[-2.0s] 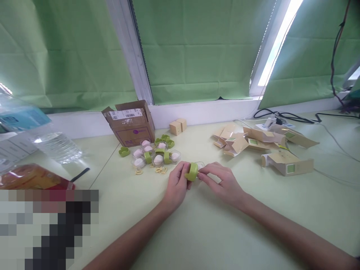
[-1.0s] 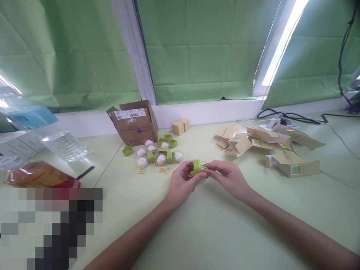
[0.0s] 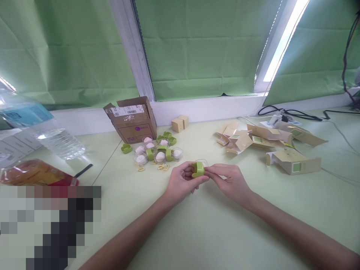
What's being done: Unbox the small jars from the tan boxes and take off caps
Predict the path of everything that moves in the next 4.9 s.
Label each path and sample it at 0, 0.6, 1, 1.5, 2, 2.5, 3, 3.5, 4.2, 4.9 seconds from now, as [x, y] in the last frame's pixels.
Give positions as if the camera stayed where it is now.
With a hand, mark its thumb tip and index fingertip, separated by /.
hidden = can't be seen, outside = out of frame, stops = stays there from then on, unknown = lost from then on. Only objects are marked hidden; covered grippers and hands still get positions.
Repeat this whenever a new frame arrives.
green jar cap: [199, 170] [201, 177] [204, 179] [203, 178] [202, 175] [191, 173] [186, 173] [175, 172] [159, 170] [159, 170]
small clear jar with pink center: [204, 163] [204, 163] [204, 163] [204, 163] hidden hidden hidden [197, 164] [171, 158] [168, 159]
left hand: [209, 179]/[203, 170] [211, 190]/[206, 185] [203, 173]/[210, 181] [203, 172]/[201, 168] [201, 171]/[202, 169] [173, 155]/[174, 155] [179, 165]/[184, 165] [193, 172]/[200, 166] [190, 172]/[193, 172] [192, 176]/[189, 179]
right hand: [208, 172]/[201, 175] [206, 183]/[212, 179] [207, 184]/[203, 177] [209, 180]/[200, 173] [205, 185]/[198, 167] [194, 181]/[195, 178] [197, 181]/[190, 170] [209, 160]/[206, 156] [201, 151]/[196, 146] [176, 133]/[179, 124]

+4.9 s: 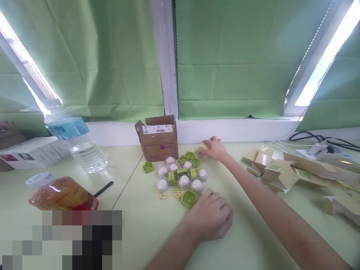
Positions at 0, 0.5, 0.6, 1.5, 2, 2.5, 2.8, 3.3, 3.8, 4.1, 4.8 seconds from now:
small tan box: [204, 148] [250, 206] [251, 214] [233, 206] [247, 219] [244, 221] [245, 223] [249, 221] [247, 217] [245, 217] [244, 219]
small tan box: [214, 142] [252, 188] [247, 188] [255, 189] stops
left hand: [230, 213]/[225, 216] [243, 225]/[239, 202] [253, 238]/[246, 202] [244, 219]/[228, 190] [244, 223]/[244, 205] [238, 229]/[245, 211] [233, 225]/[244, 210] [237, 219]/[233, 229] [232, 212]/[228, 220] [230, 210]/[225, 220] [231, 222]/[231, 215]
right hand: [200, 152]/[203, 143] [244, 220]/[240, 189] [241, 222]/[241, 183] [240, 219]/[232, 195] [242, 219]/[235, 203] [244, 219]/[233, 204] [248, 218]/[234, 205] [241, 229]/[237, 199] [243, 230]/[240, 196] [242, 228]/[240, 197] [248, 236]/[246, 203]

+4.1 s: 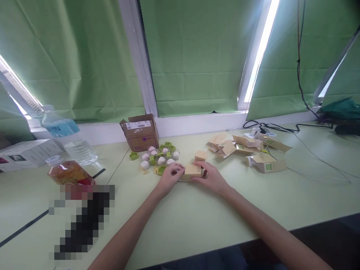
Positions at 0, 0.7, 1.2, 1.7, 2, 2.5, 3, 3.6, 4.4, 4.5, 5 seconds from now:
green jar cap: hidden hidden [182, 167] [175, 171] [175, 172] [179, 176] [183, 179] [173, 172] [180, 172] [181, 172] [186, 172]
small clear jar with pink center: hidden hidden [187, 167] [179, 170] [179, 169] [183, 173] [188, 176] [180, 171] [189, 178] [191, 174] [191, 172]
small tan box: [193, 172] [191, 172] [197, 168] [201, 164] [198, 168] [202, 163] [199, 166] [200, 162] [202, 166] stops
left hand: [185, 170]/[183, 177] [186, 178]/[189, 175] [180, 165]/[178, 168] [181, 167]/[179, 170] [182, 168]/[182, 166] [188, 180]/[186, 169] [191, 180]/[192, 174] [182, 174]/[181, 168] [187, 166]/[197, 167] [190, 167]/[198, 168] [192, 174]/[191, 171]
right hand: [192, 179]/[193, 164] [193, 180]/[193, 164] [199, 169]/[201, 161] [207, 156]/[212, 163] [203, 161]/[206, 160] [204, 166]/[204, 154] [203, 164]/[202, 154] [206, 160]/[209, 151] [187, 183]/[183, 167] [189, 180]/[186, 165] [192, 180]/[188, 167]

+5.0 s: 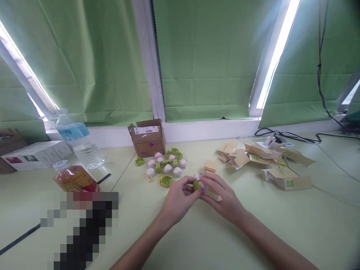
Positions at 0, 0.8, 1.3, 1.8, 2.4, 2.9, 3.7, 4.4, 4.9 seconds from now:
green jar cap: [196, 185] [193, 193] [190, 181] [171, 166] [185, 174] [186, 176] stops
small clear jar with pink center: [201, 186] [198, 191] [204, 179] [187, 180] [189, 190] stops
left hand: [203, 188]/[201, 183] [198, 193]/[202, 196] [190, 177]/[190, 174] [168, 162]/[170, 162] [182, 173]/[185, 168] [181, 169]/[185, 170] [192, 184]/[189, 167] stops
right hand: [202, 194]/[199, 180] [200, 197]/[194, 184] [203, 182]/[201, 174] [186, 182]/[184, 176] [192, 180]/[189, 170] [191, 179]/[193, 182] [195, 181]/[190, 176] stops

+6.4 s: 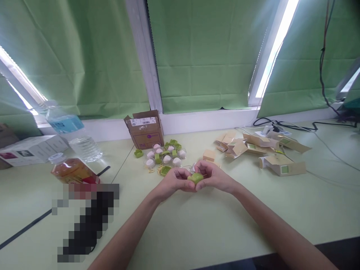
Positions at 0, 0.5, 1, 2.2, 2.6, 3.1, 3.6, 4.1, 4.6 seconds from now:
green jar cap: [196, 178] [194, 173] [191, 179] hidden [167, 181] stops
small tan box: [215, 168] [215, 168] [215, 168] hidden [209, 166] [206, 163] [201, 165] [201, 170] [202, 168]
left hand: [196, 186]/[194, 183] [197, 175]/[201, 180] [198, 182]/[198, 185] [191, 173]/[189, 178] [198, 181]/[200, 174] [200, 175]/[198, 170] [200, 178]/[190, 166] [196, 182]/[190, 171] [197, 179]/[190, 171]
right hand: [197, 191]/[199, 174] [197, 171]/[196, 170] [193, 176]/[195, 175] [201, 165]/[198, 164] [204, 170]/[207, 164] [207, 156]/[208, 156] [204, 158]/[203, 154] [198, 164]/[197, 161] [197, 162]/[196, 163]

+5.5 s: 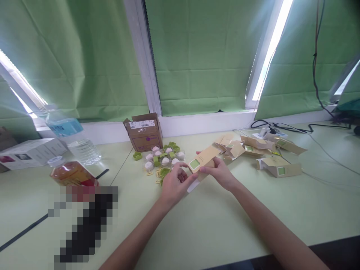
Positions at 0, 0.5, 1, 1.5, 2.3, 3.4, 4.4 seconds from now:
small tan box: [201, 163] [199, 164] [196, 169] [197, 168] [190, 181] [191, 168] [256, 146]
left hand: [195, 173]/[190, 170] [197, 175]/[192, 171] [194, 169]/[190, 170] [195, 171]/[193, 167] [192, 180]/[196, 166] [193, 173]/[192, 170] [194, 178]/[195, 179]
right hand: [200, 169]/[198, 154] [199, 173]/[198, 155] [195, 167]/[193, 164] [196, 166]/[194, 162] [194, 183]/[186, 165] [194, 169]/[196, 174] [240, 144]/[233, 148]

